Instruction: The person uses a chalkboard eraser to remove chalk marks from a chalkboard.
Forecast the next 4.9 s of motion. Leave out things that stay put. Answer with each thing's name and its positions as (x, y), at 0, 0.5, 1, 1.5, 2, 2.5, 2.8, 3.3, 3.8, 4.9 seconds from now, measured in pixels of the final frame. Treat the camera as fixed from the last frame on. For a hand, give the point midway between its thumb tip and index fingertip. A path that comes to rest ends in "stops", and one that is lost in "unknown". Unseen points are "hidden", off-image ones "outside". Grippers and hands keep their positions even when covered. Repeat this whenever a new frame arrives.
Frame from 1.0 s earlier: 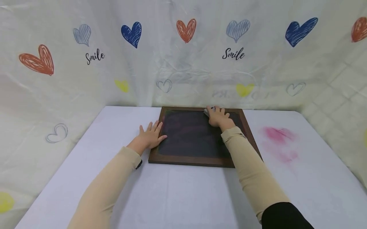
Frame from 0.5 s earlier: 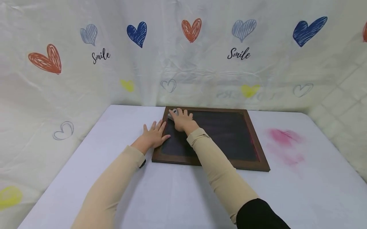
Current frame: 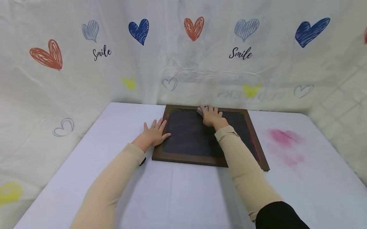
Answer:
gray chalkboard eraser: (202, 111) (220, 112) (200, 119) (186, 126) (221, 114) (217, 118) (191, 132) (214, 119) (222, 119) (231, 123)
right hand: (207, 110) (226, 112) (204, 119) (189, 127) (224, 115) (221, 120) (196, 134) (219, 120) (227, 120) (235, 126)

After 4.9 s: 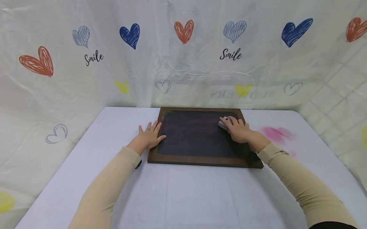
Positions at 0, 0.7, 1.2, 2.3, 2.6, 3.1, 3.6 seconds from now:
gray chalkboard eraser: (224, 123) (199, 143) (223, 121) (234, 122) (246, 121) (270, 122) (278, 126)
right hand: (228, 125) (204, 144) (228, 122) (239, 123) (251, 120) (277, 120) (286, 122)

